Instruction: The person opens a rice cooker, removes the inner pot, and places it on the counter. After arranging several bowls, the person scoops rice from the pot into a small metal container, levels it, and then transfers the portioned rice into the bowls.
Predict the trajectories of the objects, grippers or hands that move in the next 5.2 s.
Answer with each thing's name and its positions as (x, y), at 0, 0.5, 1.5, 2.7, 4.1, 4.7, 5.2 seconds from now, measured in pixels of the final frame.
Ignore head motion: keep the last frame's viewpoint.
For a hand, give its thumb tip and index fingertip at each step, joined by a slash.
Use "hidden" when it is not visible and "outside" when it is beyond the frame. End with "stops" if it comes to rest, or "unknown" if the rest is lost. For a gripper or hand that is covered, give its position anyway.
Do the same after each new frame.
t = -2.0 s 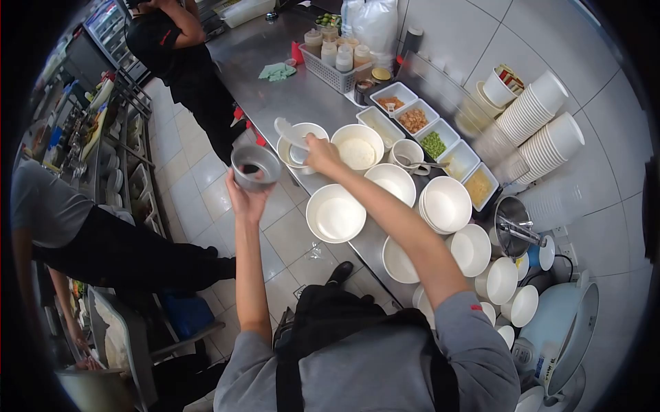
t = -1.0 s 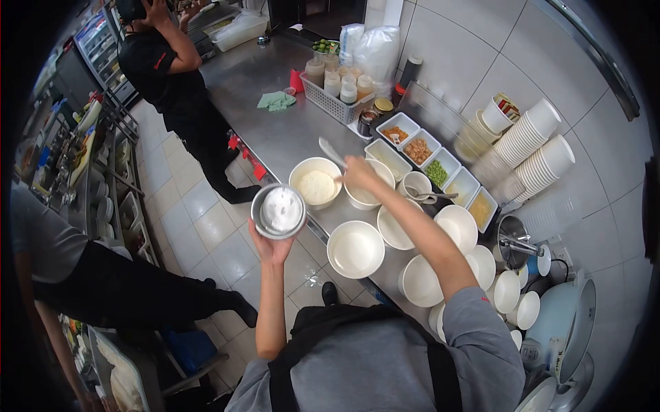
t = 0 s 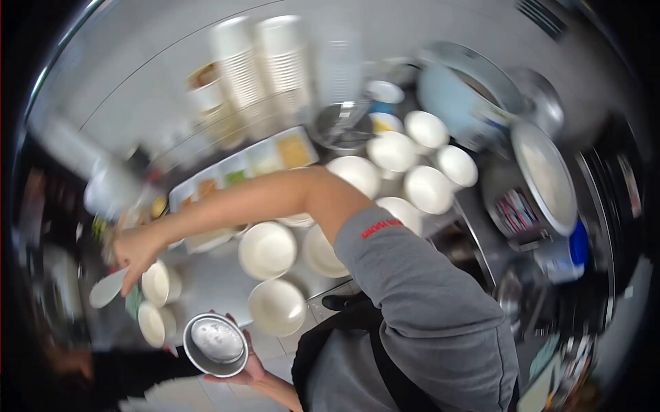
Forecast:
small round metal container: (216, 344) (420, 179) (520, 166) (551, 155) (549, 155) (549, 156) (551, 160)
white plastic rice paddle: (111, 285) (531, 106) (534, 194) (536, 206) (569, 165) (560, 193) (539, 210)
left hand: (204, 379)/(197, 328) (390, 169)/(417, 151) (509, 140)/(518, 149) (550, 133)/(550, 143) (550, 134)/(547, 144) (550, 135)/(549, 146) (553, 139)/(551, 150)
right hand: (131, 296)/(144, 271) (544, 116)/(543, 113) (542, 197)/(541, 203) (543, 211)/(541, 211) (574, 184)/(573, 173) (569, 202)/(566, 197) (547, 213)/(544, 214)

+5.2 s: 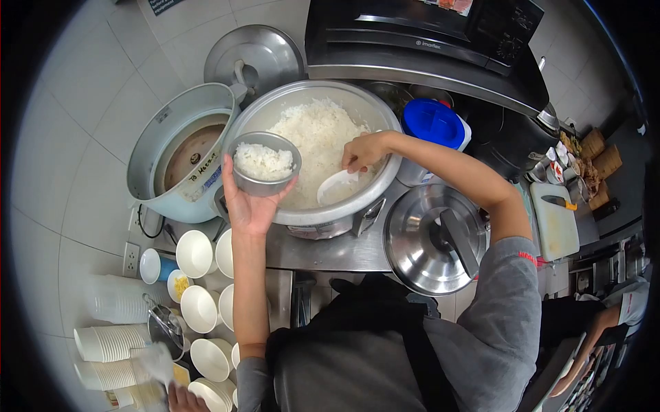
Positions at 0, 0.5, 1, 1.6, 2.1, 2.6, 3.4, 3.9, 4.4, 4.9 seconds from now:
small round metal container: (264, 164) (275, 157) (260, 165) (224, 177) (225, 175) (222, 176) (255, 164) (239, 166) (254, 168) (257, 162)
white plastic rice paddle: (340, 183) (288, 122) (276, 143) (282, 164) (301, 186) (315, 191) (277, 127) (260, 141) (265, 141) (270, 151)
left hand: (224, 157)/(257, 143) (237, 146)/(266, 133) (226, 153)/(247, 139) (189, 175)/(213, 155) (191, 176)/(214, 155) (188, 181)/(212, 157) (219, 158)/(248, 142) (212, 169)/(215, 152) (227, 157)/(241, 143) (237, 157)/(225, 147)
right hand: (353, 174)/(353, 175) (313, 133)/(304, 125) (310, 157)/(292, 143) (298, 156)/(298, 159) (319, 176)/(319, 176) (329, 184)/(333, 184) (318, 143)/(292, 124) (293, 166)/(279, 145) (310, 154)/(288, 133) (295, 178)/(286, 153)

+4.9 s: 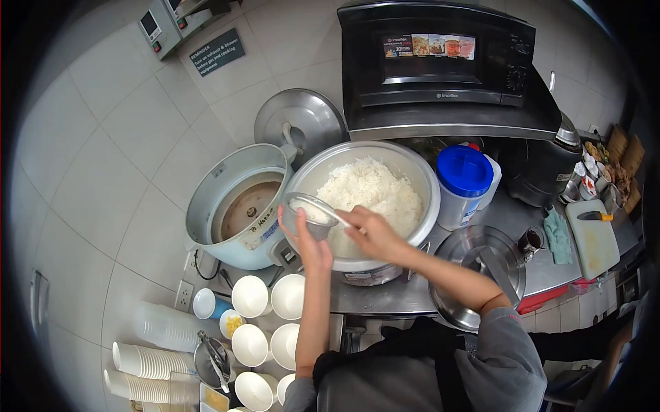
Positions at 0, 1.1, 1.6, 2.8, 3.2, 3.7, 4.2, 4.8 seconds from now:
small round metal container: (312, 216) (309, 217) (268, 269) outside outside outside outside outside
white plastic rice paddle: (324, 207) (322, 197) (266, 255) outside outside outside outside outside
left hand: (296, 212)/(284, 204) (276, 212)/(301, 198) (227, 273)/(261, 248) outside outside outside outside outside
right hand: (346, 229)/(338, 209) (335, 206)/(320, 207) (288, 246)/(265, 251) outside outside outside outside outside

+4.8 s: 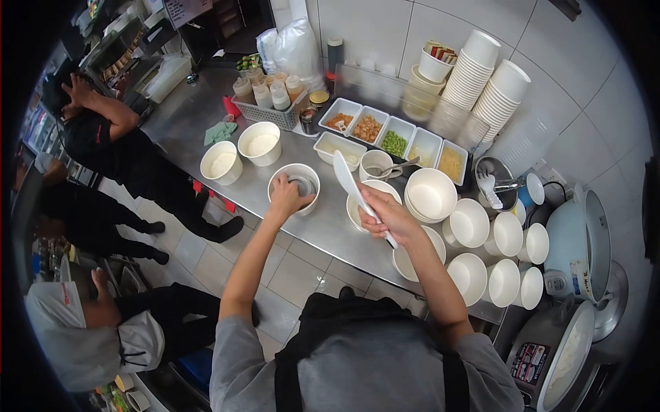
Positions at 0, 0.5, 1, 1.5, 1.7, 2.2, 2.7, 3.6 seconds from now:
small round metal container: (299, 186) (242, 204) (264, 207) (282, 207) (296, 203) (306, 227) (289, 227) (274, 215)
white plastic rice paddle: (352, 185) (277, 169) (273, 162) (266, 151) (299, 181) (316, 221) (298, 186) (289, 154)
white paper bowl: (294, 190) (294, 185) (294, 176) stops
left hand: (312, 197)/(293, 191) (221, 208)/(237, 197) (242, 213)/(261, 201) (254, 209)/(279, 190) (256, 203)/(295, 184) (273, 213)/(312, 212) (255, 222)/(290, 213) (241, 214)/(274, 199)
right hand: (365, 191)/(348, 183) (291, 194)/(293, 172) (287, 187)/(287, 167) (284, 175)/(283, 156) (330, 177)/(319, 167) (327, 203)/(321, 205) (312, 184)/(307, 183) (311, 152)/(303, 147)

